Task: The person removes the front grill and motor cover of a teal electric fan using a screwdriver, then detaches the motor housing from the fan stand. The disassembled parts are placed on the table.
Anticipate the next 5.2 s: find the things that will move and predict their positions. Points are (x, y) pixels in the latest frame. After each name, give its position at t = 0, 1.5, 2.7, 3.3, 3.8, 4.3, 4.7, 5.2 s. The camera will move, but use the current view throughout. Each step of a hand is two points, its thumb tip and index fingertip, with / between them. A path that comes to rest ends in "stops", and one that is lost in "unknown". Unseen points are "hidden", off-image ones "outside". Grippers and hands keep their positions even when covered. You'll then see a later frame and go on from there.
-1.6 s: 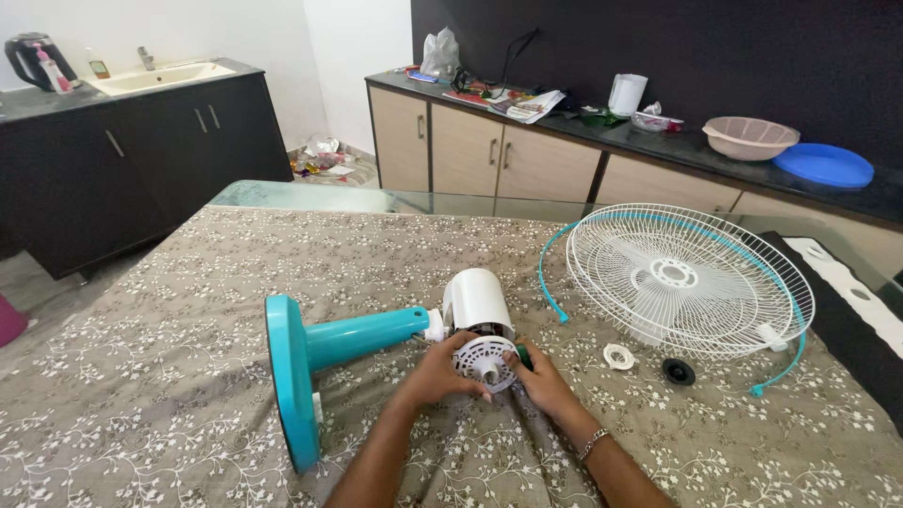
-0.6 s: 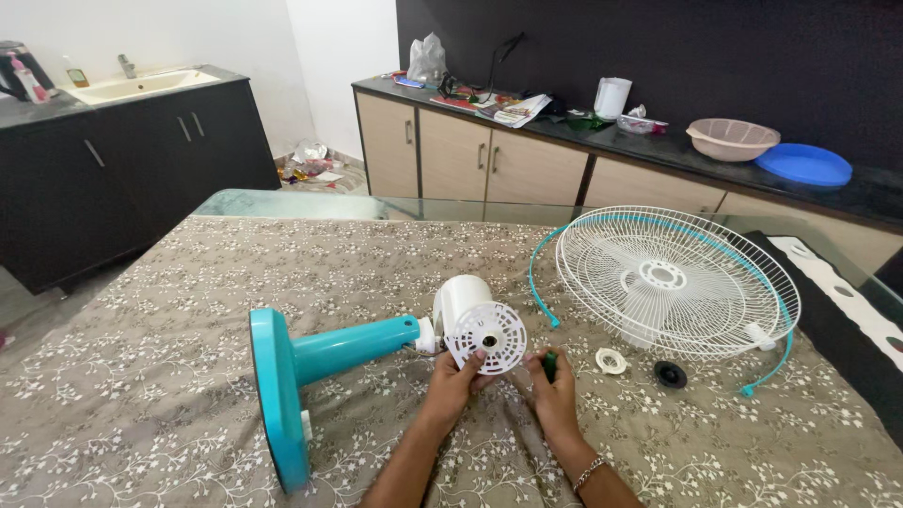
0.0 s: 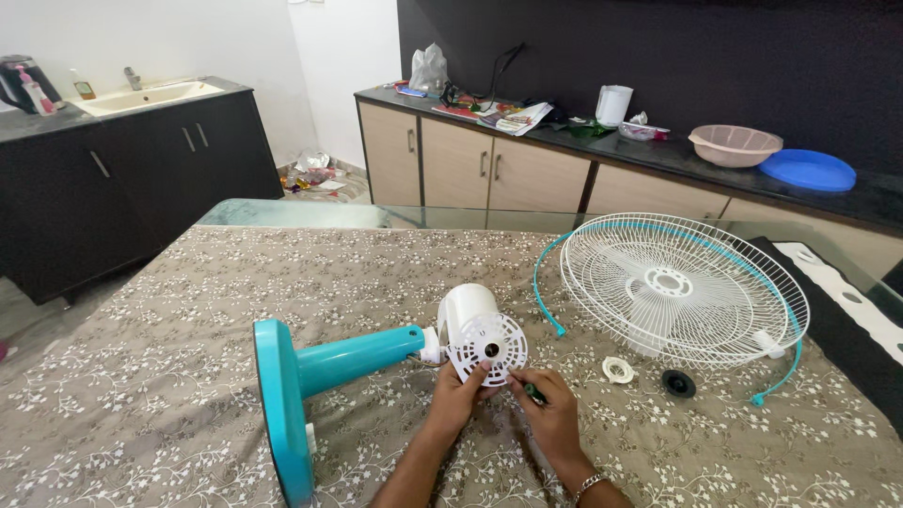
round white perforated motor cover: (490, 349) (491, 355) (506, 364) (580, 326) (588, 341) stops
white cylindrical motor housing: (467, 305) (467, 305) (467, 305) (467, 305) (467, 305) (467, 305) (467, 305) (471, 323)
green-handled screwdriver: (533, 394) (594, 377) (570, 377) (621, 365) (614, 370) (599, 367) (580, 361) (610, 378)
left hand: (484, 363)/(490, 358) (488, 369)/(487, 362) (494, 380)/(491, 365) (490, 377)/(484, 365) (478, 366)/(472, 366) (427, 353)/(427, 357) (412, 362)/(399, 371) (391, 332)/(407, 327)
right hand: (511, 385)/(512, 371) (575, 378)/(588, 380) (545, 377)/(538, 363) (605, 361)/(599, 346) (609, 370)/(598, 355) (583, 361)/(584, 349) (570, 360)/(569, 350) (595, 378)/(597, 371)

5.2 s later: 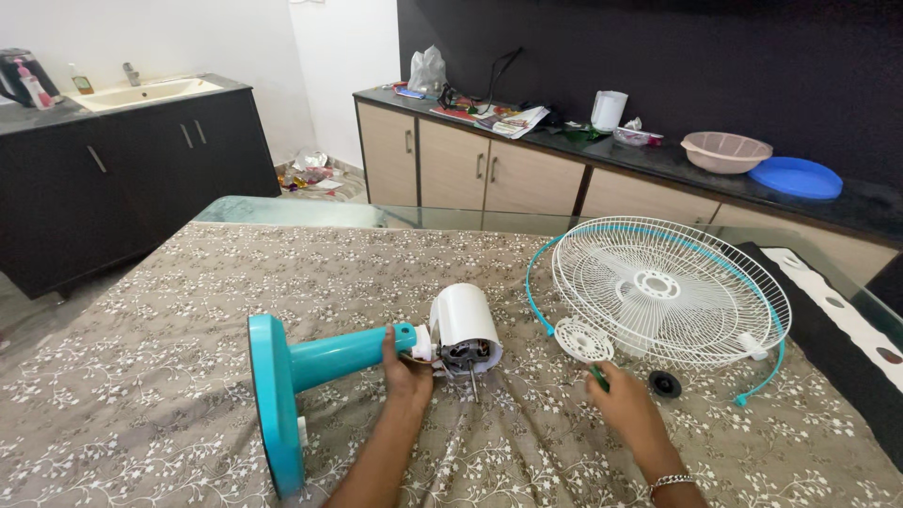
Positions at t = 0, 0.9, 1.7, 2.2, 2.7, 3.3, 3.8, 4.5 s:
teal fan stand with motor: (333, 357) (317, 337) (320, 316) (314, 317) (312, 318) (306, 328) (324, 332) (337, 327)
white cylindrical motor housing: (464, 319) (467, 332) (471, 365) (476, 374) (483, 368) (502, 348) (612, 264) (664, 294)
green-handled screwdriver: (600, 377) hidden (595, 405) stops
left hand: (386, 330)/(402, 326) (372, 312)/(404, 316) (374, 313)/(411, 326) (363, 310)/(399, 319) (362, 313)/(401, 319) (356, 322)/(394, 319) (380, 324)/(417, 321) (396, 321)/(415, 326)
right hand: (585, 378)/(588, 371) (530, 360)/(538, 341) (520, 360)/(502, 313) (498, 416)/(504, 329) (502, 415)/(514, 322) (525, 378)/(521, 312) (625, 309)/(660, 247) (654, 325)/(721, 293)

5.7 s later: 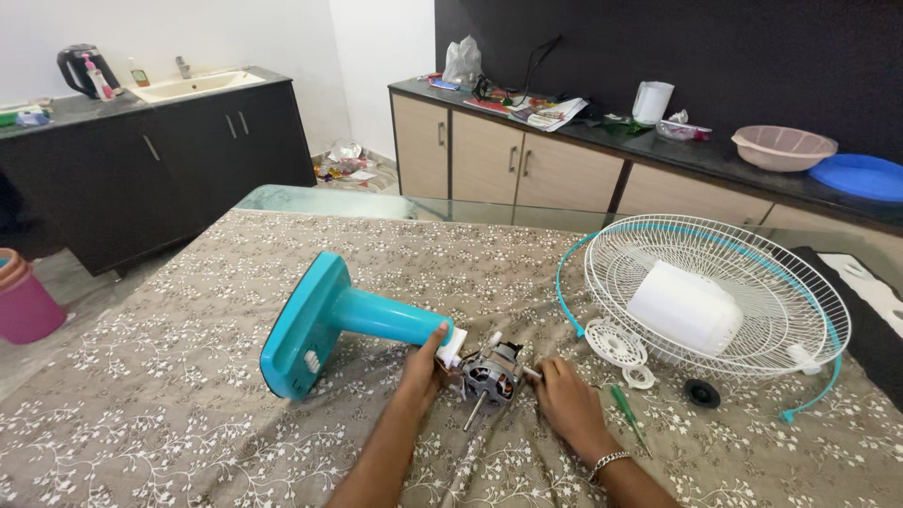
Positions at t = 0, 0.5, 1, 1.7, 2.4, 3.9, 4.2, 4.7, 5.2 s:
teal fan stand with motor: (367, 315) (363, 313) (363, 311) (358, 314) (351, 326) stops
left hand: (442, 327)/(444, 331) (441, 324)/(445, 333) (491, 331)/(473, 328) (517, 354)/(517, 344) (523, 370)/(512, 351) stops

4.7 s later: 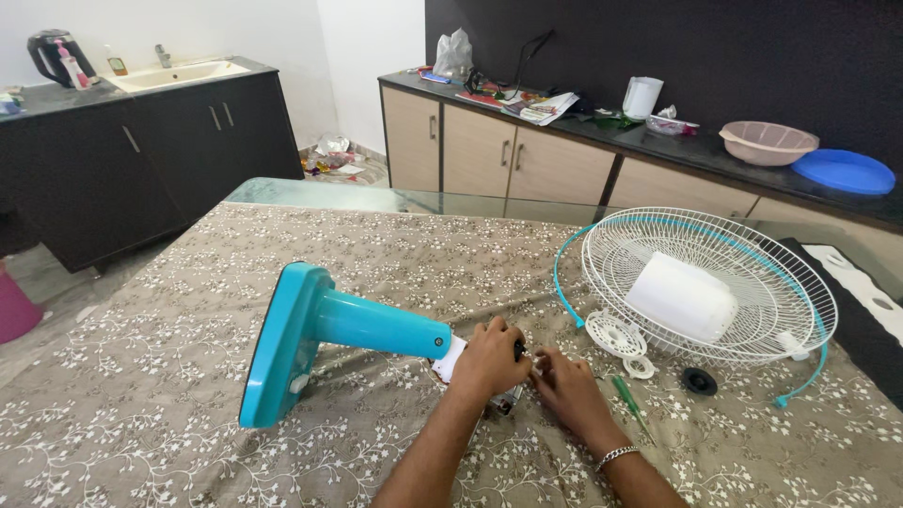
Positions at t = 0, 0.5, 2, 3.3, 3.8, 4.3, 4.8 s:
small white oscillation knob: (539, 365) (536, 367) hidden hidden hidden (565, 355) (594, 356)
right hand: (533, 374)/(538, 354) (533, 375)/(537, 355) (534, 376)/(535, 362) (533, 376)/(533, 356) (533, 377)/(534, 366) (567, 365)/(564, 349) (600, 352)/(608, 347)

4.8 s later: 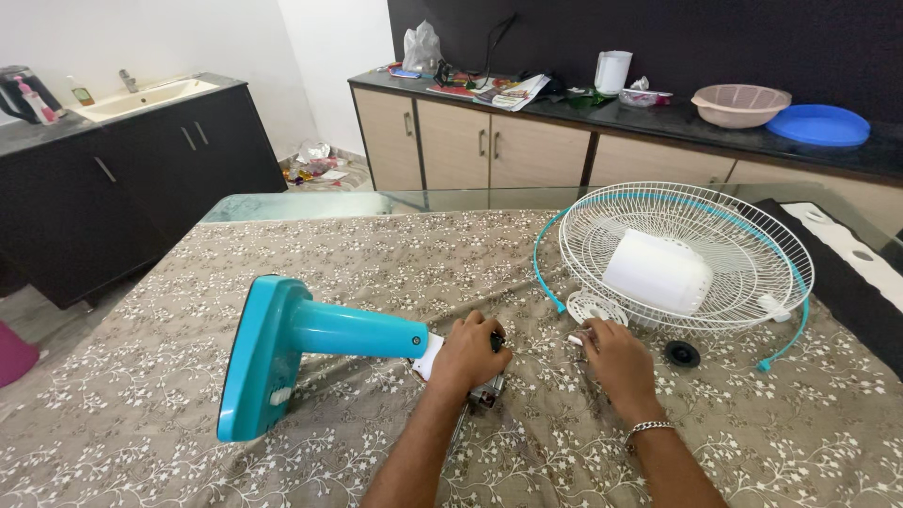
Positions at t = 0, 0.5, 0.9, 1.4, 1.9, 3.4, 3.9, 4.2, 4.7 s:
teal fan stand with motor: (333, 329) (331, 324) (345, 318) (345, 316) (346, 316) (360, 301) (351, 299) stops
green-handled screwdriver: hidden hidden hidden hidden (611, 382) (538, 330) (511, 361) (519, 365) (519, 361)
left hand: (505, 353)/(498, 335) (503, 349)/(497, 336) (495, 332)/(495, 325) (399, 359)/(392, 358) (386, 318)/(404, 328) (504, 363)/(500, 342) (492, 354)/(491, 337) stops
right hand: (580, 335)/(588, 330) (587, 331)/(592, 339) (563, 342)/(570, 351) (564, 339)/(571, 339) (607, 369)/(629, 371) (534, 340)/(521, 333) (515, 368)/(507, 362) stops

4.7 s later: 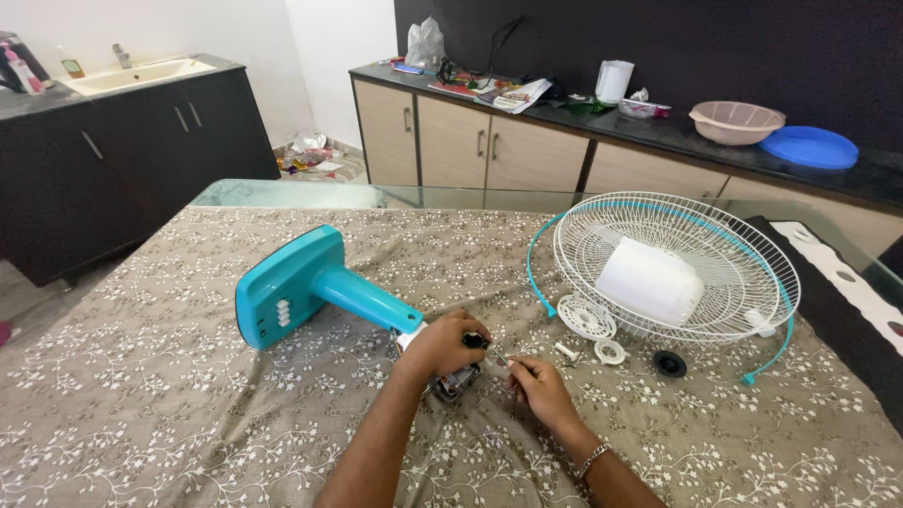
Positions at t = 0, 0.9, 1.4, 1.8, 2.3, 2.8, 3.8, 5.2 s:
left hand: (482, 357)/(487, 338) (475, 337)/(482, 337) (474, 336)/(478, 335) (471, 335)/(477, 335) (472, 335)/(477, 337) (473, 337)/(479, 336) (481, 357)/(481, 338) (484, 361)/(485, 335)

